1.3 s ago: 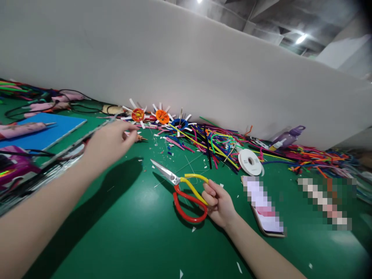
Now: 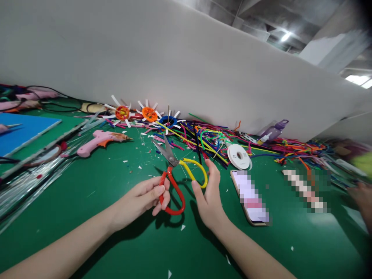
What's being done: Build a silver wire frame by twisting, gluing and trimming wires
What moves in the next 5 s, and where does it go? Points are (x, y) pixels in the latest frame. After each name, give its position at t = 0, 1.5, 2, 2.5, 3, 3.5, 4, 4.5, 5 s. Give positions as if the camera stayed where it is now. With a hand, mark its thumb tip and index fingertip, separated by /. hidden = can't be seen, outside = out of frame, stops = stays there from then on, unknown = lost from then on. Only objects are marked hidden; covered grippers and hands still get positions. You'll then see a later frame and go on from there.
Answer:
scissors with red and yellow handles: (175, 167) (175, 170) (170, 167) (172, 168) (168, 164) (169, 165) (168, 167) (172, 170) (173, 170)
left hand: (167, 186)/(167, 194) (159, 181)/(166, 187) (154, 175)/(163, 178) (155, 178)/(165, 182) (151, 174)/(161, 176) (151, 173)/(160, 175) (149, 172)/(158, 177) (154, 173)/(162, 180) (154, 173)/(162, 181)
right hand: (196, 182)/(207, 162) (218, 162)/(215, 161) (189, 182)/(190, 170) (212, 165)/(210, 170) (208, 166)/(206, 169) (194, 177)/(193, 175) (197, 187)/(197, 186) (235, 144)/(236, 145) (226, 138)/(225, 134)

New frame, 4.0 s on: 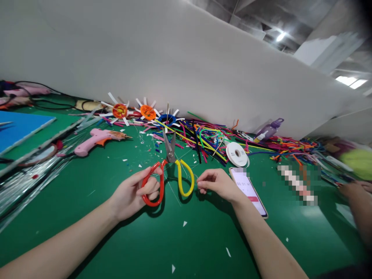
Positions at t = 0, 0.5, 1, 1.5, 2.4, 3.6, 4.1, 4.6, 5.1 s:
scissors with red and yellow handles: (171, 165) (175, 167) (176, 168) (175, 168) (175, 167) (167, 163) (178, 171) (215, 162) (215, 163)
left hand: (152, 170)/(162, 174) (157, 170)/(165, 177) (157, 171)/(166, 178) (157, 171)/(166, 178) (157, 171)/(165, 178) (151, 170)/(150, 176) (162, 189)/(167, 198) (159, 175)/(162, 172) (160, 180)/(157, 178)
right hand: (199, 184)/(198, 183) (236, 142)/(236, 143) (226, 136)/(225, 132) (226, 135)/(226, 140) (218, 139)/(215, 139) (192, 171)/(185, 165) (183, 188)/(183, 179) (212, 165)/(205, 165) (219, 164)/(204, 166)

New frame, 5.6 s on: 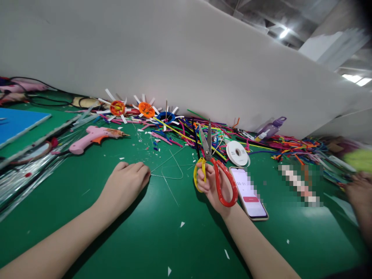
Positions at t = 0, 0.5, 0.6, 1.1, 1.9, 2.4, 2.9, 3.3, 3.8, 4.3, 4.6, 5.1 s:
scissors with red and yellow handles: (210, 163) (203, 165) (202, 165) (199, 168) (184, 186) (182, 186) (183, 186) (183, 186) (186, 184) (189, 182) stops
long straight silver wire: (167, 160) (163, 158) (162, 159) (165, 164) (176, 164) (176, 164) (176, 164) (176, 164) (176, 164) (173, 165) stops
left hand: (152, 176)/(147, 177) (147, 169)/(143, 170) (142, 167)/(140, 168) (147, 171)/(146, 171) (149, 166)/(151, 164) (149, 168)/(147, 170) (149, 166)/(146, 171) (149, 166)/(147, 169) (147, 164)/(145, 166) (153, 171)/(150, 171) (150, 169)/(147, 170) (148, 165)/(145, 166)
right hand: (214, 164)/(199, 166) (203, 168)/(195, 170) (203, 170)/(193, 171) (203, 171)/(189, 175) (187, 185)/(185, 186) (187, 186)/(184, 186) (186, 185)/(184, 186) (186, 185)/(184, 187) (187, 182)/(187, 186) stops

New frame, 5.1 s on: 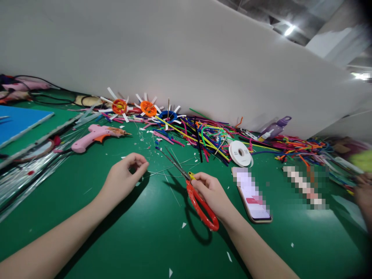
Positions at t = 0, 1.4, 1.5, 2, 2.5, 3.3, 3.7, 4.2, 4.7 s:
scissors with red and yellow handles: (191, 182) (191, 181) (191, 181) (202, 172) (208, 171) (197, 176) (198, 173) (195, 177) (195, 178)
long straight silver wire: (173, 166) (172, 166) (172, 166) (168, 161) (156, 153) (150, 146) (158, 147) (167, 155) (168, 155)
left hand: (150, 164)/(146, 165) (148, 175)/(145, 179) (148, 175)/(144, 180) (147, 170)/(147, 173) (145, 165)/(143, 166) (142, 162)/(140, 162) (145, 164)/(143, 163) (149, 170)/(147, 169) (149, 169)/(149, 168)
right hand: (191, 180)/(191, 185) (191, 179)/(192, 184) (192, 179)/(193, 184) (203, 177)/(190, 180) (222, 197)/(191, 179) (184, 190)/(192, 175) (188, 184)/(193, 173) (186, 188)/(190, 180) (187, 188)/(192, 188)

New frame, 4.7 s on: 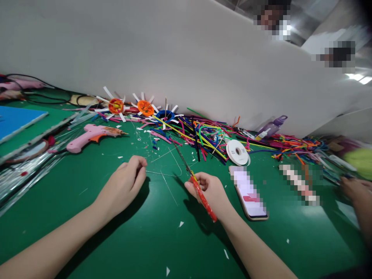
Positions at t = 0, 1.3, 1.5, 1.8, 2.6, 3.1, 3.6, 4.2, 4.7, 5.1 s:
long straight silver wire: (164, 154) (163, 152) (163, 153) (166, 155) (172, 158) (176, 158) (180, 161) (178, 156) (180, 161) (180, 160)
left hand: (146, 168)/(146, 167) (141, 157)/(140, 158) (142, 157)/(141, 160) (142, 159)/(141, 161) (146, 166)/(144, 165) (141, 163)/(140, 162) (144, 168)/(142, 167) (142, 166)/(140, 168) (142, 168)/(141, 169) (144, 169)/(144, 164)
right hand: (184, 186)/(189, 186) (185, 186)/(191, 186) (184, 186)/(191, 186) (184, 185)/(189, 181) (186, 182)/(188, 183) (187, 188)/(184, 177) (187, 185)/(184, 181) (190, 190)/(183, 176) (190, 186)/(183, 183) (192, 186)/(183, 180)

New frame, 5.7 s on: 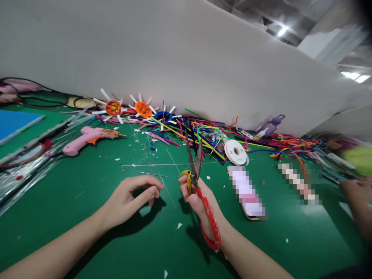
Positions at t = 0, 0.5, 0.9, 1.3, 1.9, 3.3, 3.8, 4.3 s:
scissors with red and yellow handles: (196, 184) (198, 179) (196, 173) (195, 175) (196, 175) (195, 176) stops
left hand: (157, 187)/(162, 190) (154, 184)/(161, 182) (143, 170)/(148, 158) (144, 168)/(144, 168) (144, 171)/(144, 173) (132, 167)/(146, 162) (141, 169)/(144, 171) (142, 175)/(142, 178)
right hand: (189, 195)/(180, 183) (190, 184)/(185, 178) (186, 180)/(188, 175) (184, 182)/(187, 175) (189, 184)/(185, 171) (188, 182)/(184, 175) (188, 182)/(184, 175) (190, 187)/(182, 175)

